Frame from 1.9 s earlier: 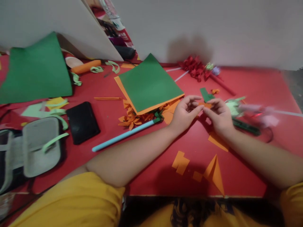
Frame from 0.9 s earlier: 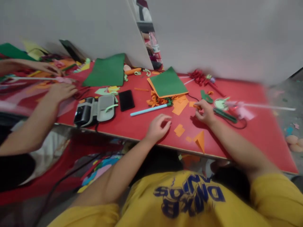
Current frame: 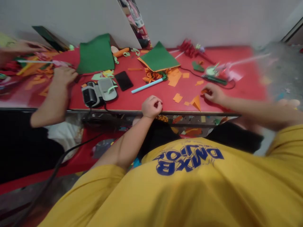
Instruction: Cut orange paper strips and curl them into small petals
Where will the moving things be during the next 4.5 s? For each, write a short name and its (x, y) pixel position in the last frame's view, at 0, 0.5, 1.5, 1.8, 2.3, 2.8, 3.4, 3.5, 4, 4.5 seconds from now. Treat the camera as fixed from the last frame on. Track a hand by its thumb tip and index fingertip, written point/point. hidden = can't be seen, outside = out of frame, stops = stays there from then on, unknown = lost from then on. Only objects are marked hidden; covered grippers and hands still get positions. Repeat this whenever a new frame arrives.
small orange paper piece: (205, 91) (202, 91) (192, 91) (192, 90) (193, 95) stops
left hand: (160, 103)/(161, 105) (163, 102)/(160, 104) (195, 93)/(192, 96) (190, 93)/(189, 95) (191, 95)/(191, 95) (191, 96)/(191, 96) (191, 97)/(190, 99) stops

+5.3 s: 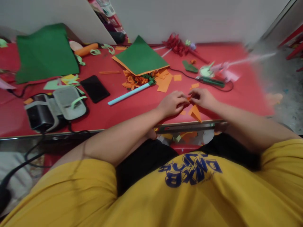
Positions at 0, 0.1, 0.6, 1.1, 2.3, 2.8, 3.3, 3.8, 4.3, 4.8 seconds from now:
green utility knife: (212, 81) (212, 81) (212, 81) (208, 82) (201, 94) (200, 94) (203, 94) (215, 93) (209, 92) (209, 92)
left hand: (187, 105)/(189, 105) (187, 106)/(190, 105) (185, 105)/(190, 105) (181, 108)/(188, 103) (182, 115)/(188, 102) (182, 115)/(188, 102) (182, 116)/(187, 102) (182, 119)/(188, 102) (182, 117)/(188, 104) (180, 117)/(187, 103)
right hand: (190, 101)/(188, 98) (191, 100)/(189, 98) (191, 100)/(188, 99) (214, 88)/(210, 83) (204, 98)/(201, 96) (202, 98)/(199, 97) (208, 97)/(206, 97) (221, 96)/(219, 94) (217, 96)/(216, 94) (217, 96)/(215, 93)

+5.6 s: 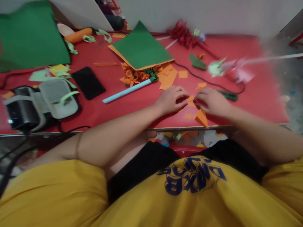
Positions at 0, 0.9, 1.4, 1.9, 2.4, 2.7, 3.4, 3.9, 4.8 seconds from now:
small orange paper piece: (191, 99) (187, 102) (189, 100) (194, 95) (196, 101) (196, 109) (196, 110) (196, 110) (195, 113)
left hand: (186, 103)/(187, 99) (186, 104)/(187, 101) (190, 102)/(189, 97) (196, 103)/(194, 92) (200, 105)/(193, 101) (201, 112)/(196, 106) (203, 119)/(194, 110) (198, 110)/(194, 107) (202, 121)/(197, 111)
right hand: (195, 103)/(193, 103) (202, 96)/(200, 95) (191, 102)/(189, 100) (191, 99)/(198, 96) (192, 108)/(199, 104) (194, 109)/(201, 107) (192, 112)/(198, 112) (193, 111)/(200, 111) (195, 113)/(201, 112)

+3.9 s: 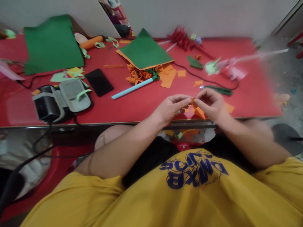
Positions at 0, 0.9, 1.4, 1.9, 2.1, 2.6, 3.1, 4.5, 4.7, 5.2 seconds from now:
left hand: (193, 99)/(191, 100) (196, 108)/(194, 102) (196, 103)/(188, 102) (195, 102)/(190, 99) (194, 100)/(190, 100) (193, 99)/(188, 100) (193, 99)/(188, 100) (192, 99)/(188, 99) (192, 100)/(189, 101) (190, 98)/(186, 100)
right hand: (189, 100)/(196, 102) (190, 102)/(197, 104) (184, 112)/(193, 102) (188, 104)/(195, 99) (187, 106)/(194, 99) (188, 103)/(194, 100) (190, 102)/(194, 101) (188, 102)/(189, 103) (189, 102)/(191, 106) (186, 102)/(190, 105)

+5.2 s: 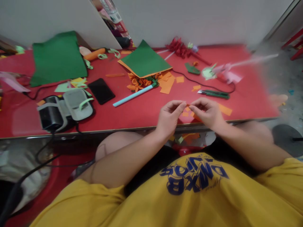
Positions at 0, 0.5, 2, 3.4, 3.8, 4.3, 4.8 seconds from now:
left hand: (188, 102)/(185, 104) (191, 104)/(185, 101) (193, 106)/(190, 105) (194, 105)/(190, 109) (194, 106)/(192, 110) (194, 106)/(191, 111) (193, 105)/(190, 106)
right hand: (185, 106)/(189, 109) (187, 106)/(190, 109) (189, 106)/(194, 107) (191, 107)/(189, 110) (186, 110)/(193, 108) (185, 111)/(193, 108) (188, 108)/(194, 106)

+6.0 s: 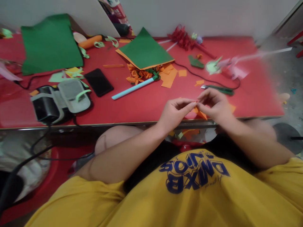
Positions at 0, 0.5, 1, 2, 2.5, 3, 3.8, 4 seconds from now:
small orange paper piece: (197, 102) (196, 102) (196, 104) (195, 103) (195, 104) (195, 103) (191, 103) (189, 103)
left hand: (198, 103)/(197, 103) (198, 99)/(194, 104) (201, 105)/(193, 109) (199, 103)/(194, 104) (200, 106)/(193, 105) (199, 105)/(194, 105) (195, 97)/(189, 102) (193, 94)/(185, 100)
right hand: (191, 105)/(199, 101) (194, 105)/(198, 101) (190, 106)/(198, 103) (190, 105)/(197, 103) (190, 106)/(195, 104) (190, 106)/(196, 104) (189, 110)/(195, 103) (186, 111)/(191, 107)

